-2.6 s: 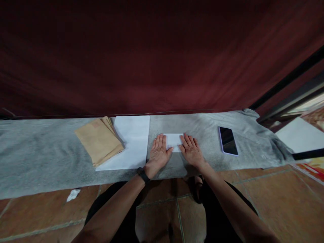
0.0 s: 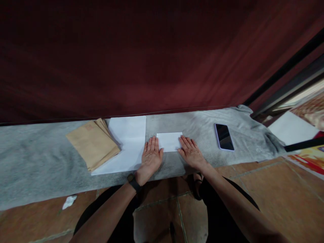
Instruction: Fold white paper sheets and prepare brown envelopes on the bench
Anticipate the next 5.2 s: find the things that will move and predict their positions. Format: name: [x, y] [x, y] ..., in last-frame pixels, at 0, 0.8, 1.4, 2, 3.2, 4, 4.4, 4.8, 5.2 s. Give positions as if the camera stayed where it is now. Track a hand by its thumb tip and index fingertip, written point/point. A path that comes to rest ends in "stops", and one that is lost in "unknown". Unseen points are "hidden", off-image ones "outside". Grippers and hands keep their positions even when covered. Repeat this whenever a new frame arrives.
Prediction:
folded white paper: [170, 142] [170, 141] [170, 140] [170, 141] [168, 151] [167, 149] [168, 152] [167, 149] [167, 152]
left hand: [161, 149]/[158, 138] [168, 153]/[162, 141] [166, 155]/[166, 144] [161, 155]/[163, 147] [156, 144]/[157, 144] [170, 169]/[168, 155] [171, 169]/[168, 154] [169, 168]/[168, 154] [168, 168]/[163, 154]
right hand: [179, 150]/[179, 139] [178, 148]/[178, 138] [168, 155]/[166, 144] [172, 156]/[172, 146] [181, 144]/[179, 135] [171, 161]/[169, 149] [179, 160]/[180, 147] [168, 166]/[167, 152] [178, 164]/[179, 151]

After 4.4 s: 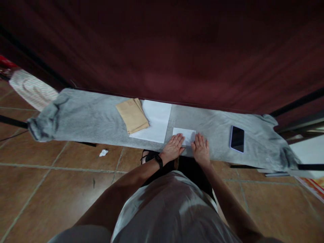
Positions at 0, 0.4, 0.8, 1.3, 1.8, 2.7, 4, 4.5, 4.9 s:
left hand: [184, 149]/[184, 138] [182, 148]/[183, 138] [181, 148]/[180, 137] [186, 142]/[185, 133] [183, 143]/[186, 133] [179, 144]/[176, 133] [179, 144]/[177, 132] [183, 148]/[184, 138] [183, 142]/[184, 133]
right hand: [192, 144]/[194, 135] [182, 146]/[183, 137] [190, 148]/[192, 138] [192, 145]/[193, 137] [183, 142]/[184, 133] [191, 143]/[195, 134] [192, 128]/[188, 128] [189, 146]/[184, 143] [186, 141]/[184, 134]

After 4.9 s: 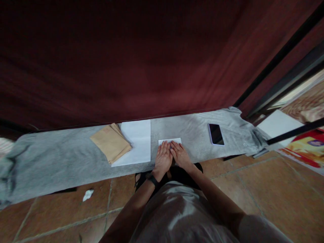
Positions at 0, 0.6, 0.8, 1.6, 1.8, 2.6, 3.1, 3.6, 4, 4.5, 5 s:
left hand: [170, 153]/[169, 144] [168, 153]/[163, 144] [166, 154]/[162, 144] [173, 155]/[173, 145] [175, 155]/[173, 146] [169, 156]/[165, 146] [167, 156]/[165, 145] [174, 152]/[172, 143] [168, 153]/[165, 143] [166, 154]/[163, 145] [167, 156]/[163, 147]
right hand: [172, 152]/[169, 145] [178, 151]/[178, 142] [179, 151]/[179, 142] [176, 156]/[174, 147] [177, 156]/[174, 147] [179, 152]/[179, 143] [171, 150]/[170, 143] [178, 150]/[178, 142] [178, 150]/[178, 142] [169, 157]/[167, 148] [180, 155]/[180, 145]

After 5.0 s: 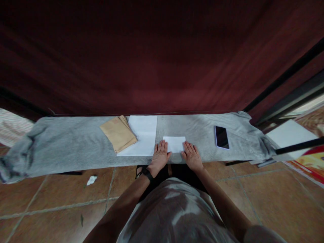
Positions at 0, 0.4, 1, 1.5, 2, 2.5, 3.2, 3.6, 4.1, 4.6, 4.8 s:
brown envelope: [117, 134] [117, 134] [117, 134] [117, 134] [117, 134] [116, 134] [136, 142] [149, 148] [157, 159] [162, 161] [163, 163]
left hand: [170, 153]/[167, 143] [167, 150]/[170, 148] [165, 142]/[164, 137] [167, 144]/[167, 137] [173, 153]/[167, 143] [122, 142]/[108, 141] unknown
right hand: [183, 153]/[184, 144] [183, 152]/[182, 144] [186, 138]/[184, 137] [173, 151]/[172, 143] [179, 151]/[178, 142] [181, 151]/[181, 142] [159, 152]/[157, 147] [162, 156]/[160, 154] [172, 158]/[172, 161] [180, 158]/[179, 160] [183, 158]/[182, 159]

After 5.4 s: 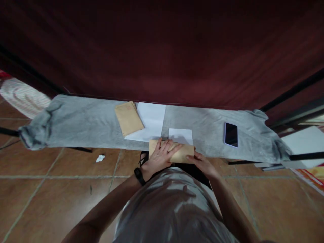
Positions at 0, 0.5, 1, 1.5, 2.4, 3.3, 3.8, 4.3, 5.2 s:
folded white paper: [181, 136] [181, 136] [181, 136] [181, 136] [191, 132] [185, 137] [185, 136] [188, 136] hidden
brown envelope: [173, 153] [174, 152] [167, 148] [154, 143] [153, 135] [156, 138] [168, 139] [170, 140] [182, 127]
left hand: [170, 161]/[180, 146] [172, 161]/[186, 148] [163, 158]/[168, 139] [153, 152]/[155, 134] [151, 145]/[154, 126] [154, 146]/[159, 127] [164, 149]/[170, 129] [165, 148]/[173, 130] [185, 143]/[182, 141]
right hand: [186, 157]/[184, 155] [189, 155]/[186, 155] [193, 146]/[190, 145] [187, 141]/[191, 137] [198, 138]/[197, 138] [192, 139]/[190, 140] [183, 141]/[182, 145] [185, 143]/[188, 137] [189, 142]/[189, 139]

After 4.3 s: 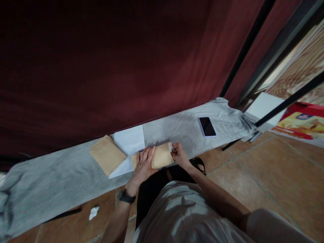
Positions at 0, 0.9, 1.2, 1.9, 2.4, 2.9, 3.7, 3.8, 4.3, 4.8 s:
brown envelope: [154, 158] [160, 141] stops
left hand: [155, 168]/[154, 148] [170, 154]/[167, 153] [167, 151]/[166, 150] [164, 136]/[164, 129] [169, 138]/[169, 131] [172, 153]/[172, 144] [170, 159]/[171, 152] stops
right hand: [171, 154]/[172, 147] [173, 152]/[172, 148] [177, 148]/[176, 144] [172, 150]/[168, 145] [172, 150]/[168, 145] [175, 147]/[171, 147] [161, 135]/[158, 130] [161, 135]/[159, 129] [167, 151]/[162, 146] [169, 142]/[165, 138]

